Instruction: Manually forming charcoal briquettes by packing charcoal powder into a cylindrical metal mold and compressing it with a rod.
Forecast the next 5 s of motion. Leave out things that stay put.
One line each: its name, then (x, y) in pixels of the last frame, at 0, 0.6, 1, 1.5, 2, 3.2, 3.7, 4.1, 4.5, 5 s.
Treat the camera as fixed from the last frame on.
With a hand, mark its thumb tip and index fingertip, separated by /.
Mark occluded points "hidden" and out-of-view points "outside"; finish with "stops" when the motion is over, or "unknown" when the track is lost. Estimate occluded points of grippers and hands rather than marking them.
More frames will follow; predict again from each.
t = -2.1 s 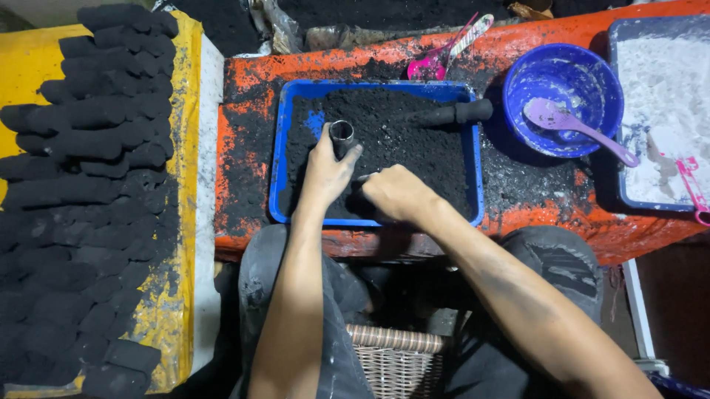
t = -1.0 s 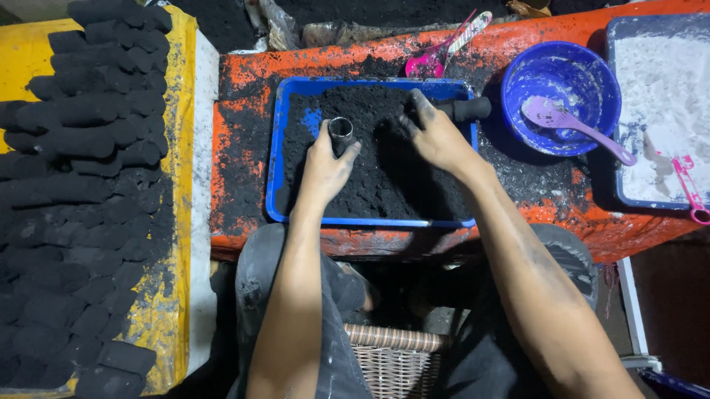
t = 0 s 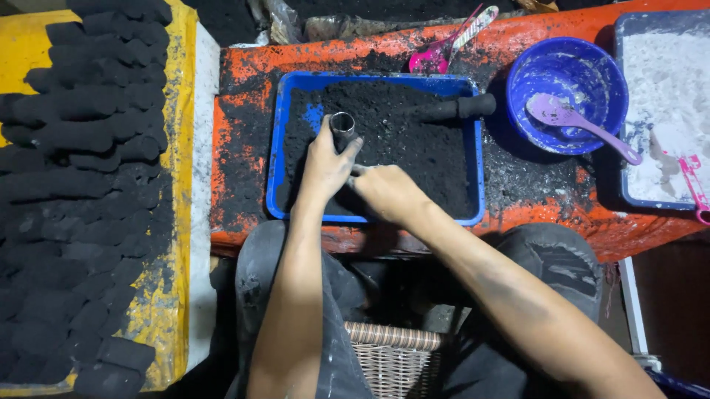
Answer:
right hand: (365, 196)/(364, 193) (391, 146)/(384, 124) (410, 158)/(399, 121) (365, 185)/(359, 181) (424, 145)/(413, 120) (264, 348)/(252, 341) unknown

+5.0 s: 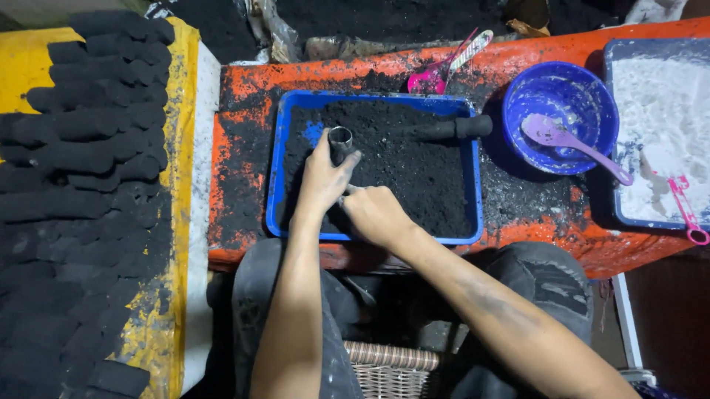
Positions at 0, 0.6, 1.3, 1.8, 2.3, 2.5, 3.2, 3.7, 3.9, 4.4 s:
right hand: (354, 209)/(354, 213) (379, 227)/(373, 222) (351, 216)/(350, 201) (355, 195)/(350, 185) (398, 147)/(395, 136) (397, 139)/(395, 130) (399, 131)/(402, 128) (413, 147)/(409, 139) (414, 163)/(407, 148) (402, 179)/(389, 162)

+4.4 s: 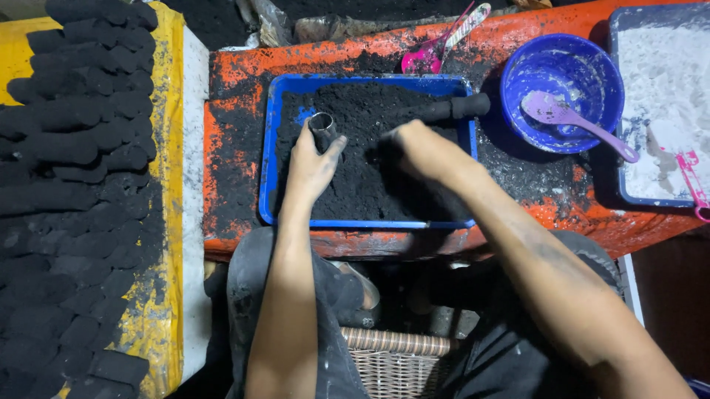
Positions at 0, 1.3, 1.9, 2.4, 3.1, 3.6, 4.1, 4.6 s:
right hand: (395, 162)/(381, 145) (409, 180)/(409, 162) (416, 195)/(410, 151) (405, 150)/(409, 135) (361, 177)/(374, 118) (405, 141)/(417, 150) (436, 179)/(429, 157) (404, 187)/(372, 154)

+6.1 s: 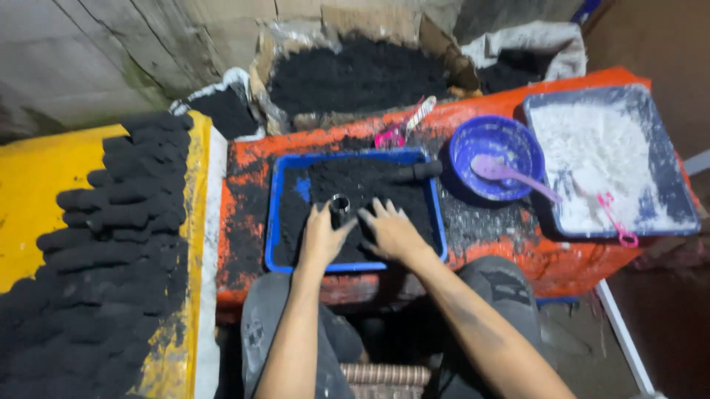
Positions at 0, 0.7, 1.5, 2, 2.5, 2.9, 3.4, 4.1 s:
right hand: (370, 248)/(360, 210) (373, 201)/(378, 191) (365, 155)/(357, 161) (353, 151)/(379, 166) (362, 165)/(367, 169) (368, 200)/(370, 182) (360, 210)/(363, 179) (382, 201)/(385, 181)

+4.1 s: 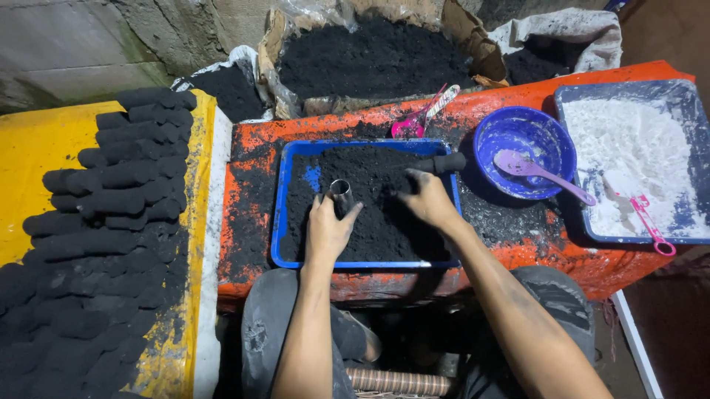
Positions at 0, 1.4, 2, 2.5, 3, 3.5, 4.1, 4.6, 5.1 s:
cylindrical metal mold: (342, 194) (345, 193) (345, 193) (346, 194) (356, 194) (357, 197) (352, 195) stops
right hand: (399, 194)/(403, 172) (380, 229)/(376, 194) (384, 174)/(392, 166) (393, 157)/(415, 167) (399, 139)/(392, 149) (381, 133)/(354, 148) (401, 231)/(390, 188) (398, 212)/(401, 188) (402, 148)/(392, 157)

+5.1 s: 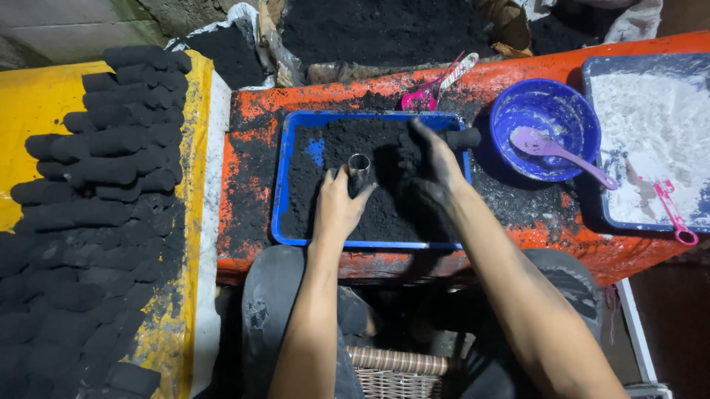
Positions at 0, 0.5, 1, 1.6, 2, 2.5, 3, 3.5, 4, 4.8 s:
right hand: (415, 121)/(403, 132) (407, 107)/(398, 125) (388, 100)/(372, 120) (378, 223)/(378, 169) (399, 204)/(401, 175) (409, 119)/(394, 129) (399, 103)/(382, 112) (363, 121)/(353, 123) (376, 232)/(370, 177) (416, 129)/(403, 141)

